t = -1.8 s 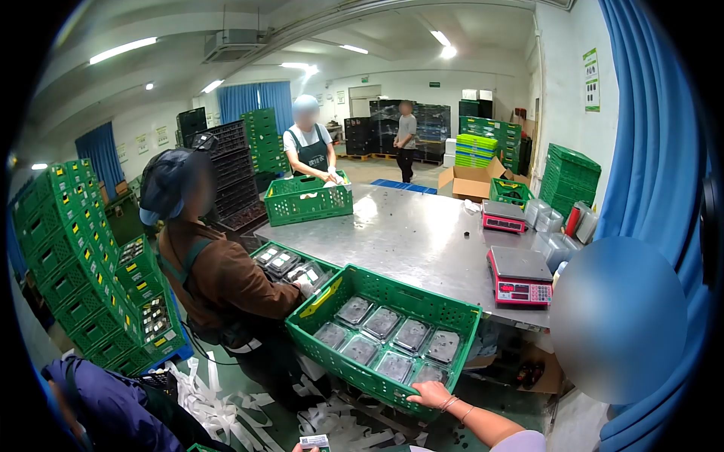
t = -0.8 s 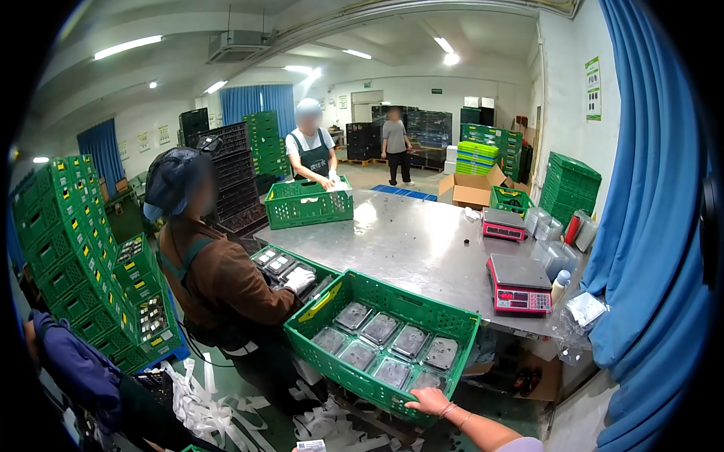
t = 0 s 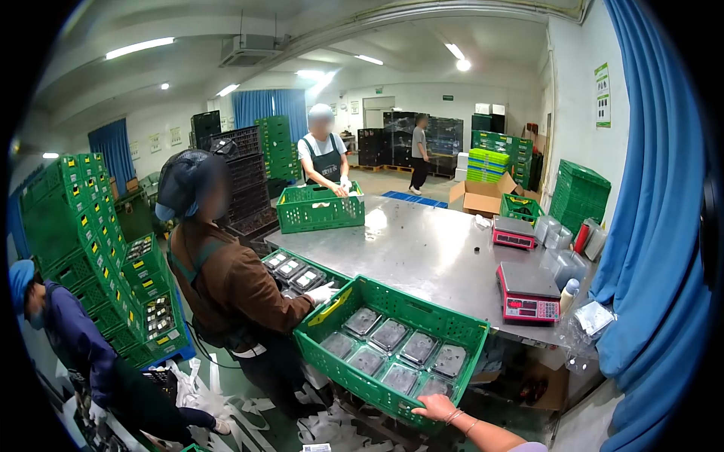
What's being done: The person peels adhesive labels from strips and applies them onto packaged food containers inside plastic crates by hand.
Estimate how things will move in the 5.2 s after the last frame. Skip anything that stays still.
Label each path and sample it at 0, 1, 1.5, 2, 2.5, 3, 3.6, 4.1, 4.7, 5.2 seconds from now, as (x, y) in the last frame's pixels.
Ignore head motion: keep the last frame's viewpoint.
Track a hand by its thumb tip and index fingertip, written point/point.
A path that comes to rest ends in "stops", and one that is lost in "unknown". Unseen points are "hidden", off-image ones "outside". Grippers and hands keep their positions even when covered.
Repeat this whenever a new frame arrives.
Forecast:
stack of label strips: (317, 449) (317, 451) outside outside outside (341, 414) (341, 422) (315, 439) (332, 413) (361, 386)
adhesive product label: hidden hidden hidden hidden hidden hidden hidden (328, 386) (447, 361) (449, 359)
left hand: outside outside outside/(302, 447) outside outside (343, 423)/(334, 416) (334, 419)/(330, 415) (315, 442)/(314, 435) (329, 409)/(329, 404) (364, 380)/(364, 380)
right hand: (411, 412)/(420, 405) (412, 412)/(422, 405) (412, 412)/(421, 405) (411, 407)/(417, 401) (369, 399)/(380, 385) (370, 400)/(374, 385) (358, 392)/(355, 376) (333, 373)/(337, 373) (446, 365)/(450, 351) (372, 358)/(373, 361)

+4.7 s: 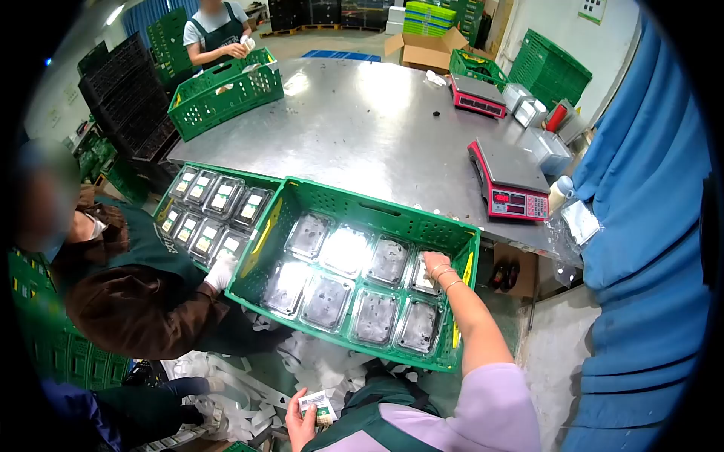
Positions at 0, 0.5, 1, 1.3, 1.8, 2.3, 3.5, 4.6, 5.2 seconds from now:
stack of label strips: (318, 408) (340, 371) (325, 377) (326, 374) (316, 378) (313, 379) (293, 418) (269, 435) (275, 416)
adhesive product label: hidden (340, 351) (389, 255) stops
adhesive product label: hidden hidden hidden (319, 363) (343, 249) stops
adhesive product label: hidden hidden hidden hidden hidden (289, 249) (307, 238) stops
left hand: (313, 405)/(310, 394) (341, 362)/(339, 357) (327, 378)/(326, 368) (313, 367)/(311, 362) (316, 381)/(314, 371) (304, 377)/(299, 364) (292, 421)/(291, 415) (270, 441)/(265, 431) (275, 421)/(274, 413)
right hand: (424, 278)/(427, 259) (341, 329)/(343, 329) (364, 268)/(367, 254) (318, 343)/(321, 341) (339, 254)/(341, 237) (291, 240)/(296, 235) (280, 271)/(278, 256) unknown

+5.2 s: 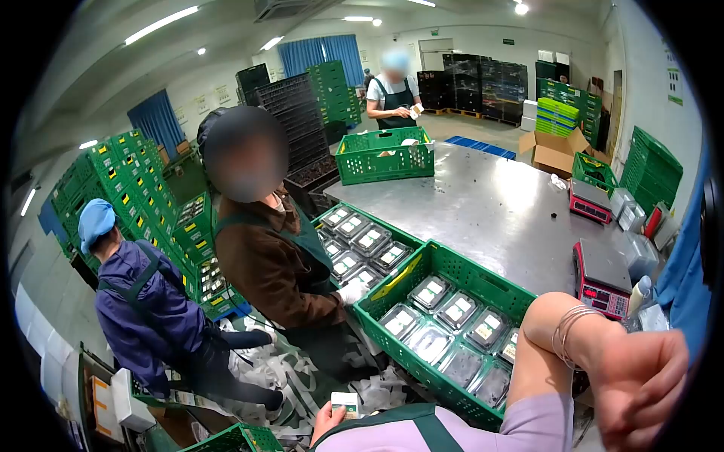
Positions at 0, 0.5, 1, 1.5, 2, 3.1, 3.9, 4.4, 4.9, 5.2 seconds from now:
stack of label strips: (345, 405) (351, 396) (354, 404) (367, 412) (394, 393) (381, 399) (400, 393) (364, 409) (381, 407) (389, 412)
adhesive product label: hidden hidden hidden hidden (397, 383) (422, 343) stops
adhesive product label: hidden hidden hidden hidden hidden hidden (424, 357) (460, 368) (462, 363) (462, 363)
adhesive product label: hidden hidden hidden hidden hidden hidden hidden hidden (383, 391) (478, 345)
left hand: (343, 407)/(345, 402) (352, 401)/(353, 396) (354, 408)/(354, 403) (360, 410)/(360, 396) (395, 392)/(391, 387) (380, 397)/(377, 386) (393, 408)/(393, 401) (363, 416)/(363, 409) (381, 398)/(378, 395) (377, 417)/(382, 409)

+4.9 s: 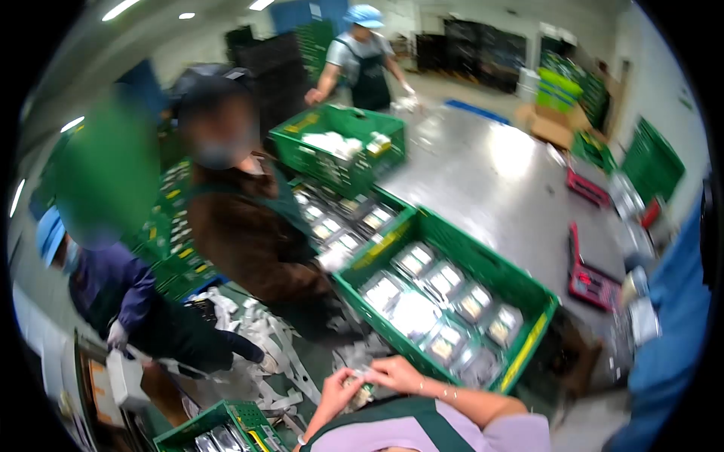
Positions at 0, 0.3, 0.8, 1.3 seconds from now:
adhesive product label: (362, 376) (465, 327) (476, 370) (483, 360)
left hand: (361, 381)/(358, 376) (358, 399)/(362, 390) (349, 396)/(350, 383) (353, 375)/(354, 367)
right hand: (370, 380)/(374, 376) (470, 321)/(479, 318) (477, 356)/(486, 348) (407, 359)/(414, 349)

